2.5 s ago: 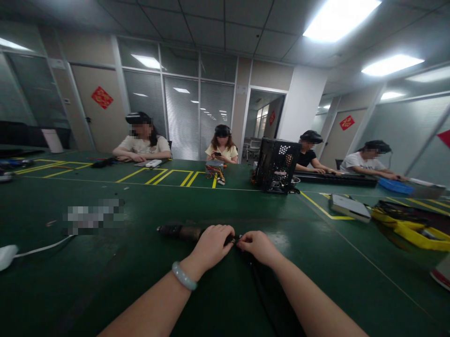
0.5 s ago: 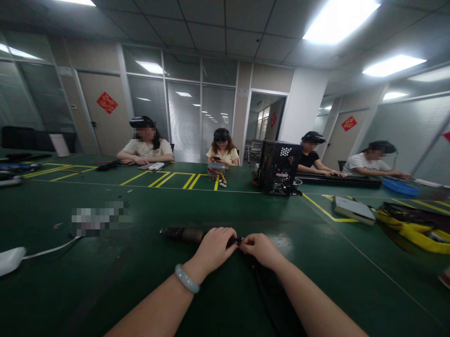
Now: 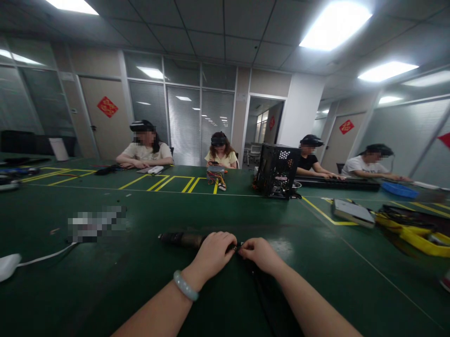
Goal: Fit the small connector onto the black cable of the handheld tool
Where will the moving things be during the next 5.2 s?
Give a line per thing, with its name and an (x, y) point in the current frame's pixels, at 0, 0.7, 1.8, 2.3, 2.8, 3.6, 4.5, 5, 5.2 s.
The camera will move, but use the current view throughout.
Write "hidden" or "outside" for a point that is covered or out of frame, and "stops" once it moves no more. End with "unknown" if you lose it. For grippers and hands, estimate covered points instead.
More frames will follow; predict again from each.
black cable with small connector: (257, 286) (257, 285) (257, 286) (256, 287) (257, 288) (256, 282) (254, 270) (255, 274) (257, 282)

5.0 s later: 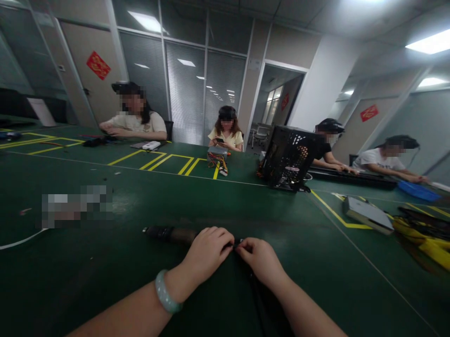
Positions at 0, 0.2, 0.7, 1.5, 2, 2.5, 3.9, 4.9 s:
black handheld electric screwdriver: (188, 236) (186, 237) (185, 238) (186, 238) (185, 241) (184, 239) (182, 239) (181, 244)
black cable with small connector: (255, 286) (256, 296) (256, 295) (257, 295) (262, 308) (262, 307) (257, 299) (263, 317)

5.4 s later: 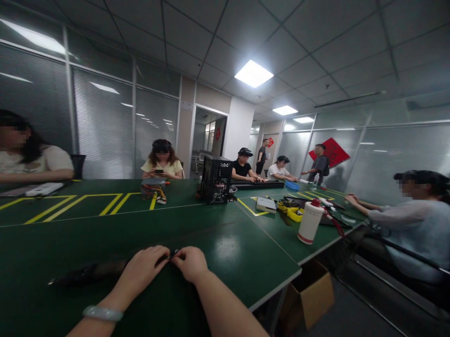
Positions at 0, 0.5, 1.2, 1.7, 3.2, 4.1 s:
black cable with small connector: (197, 298) (190, 286) stops

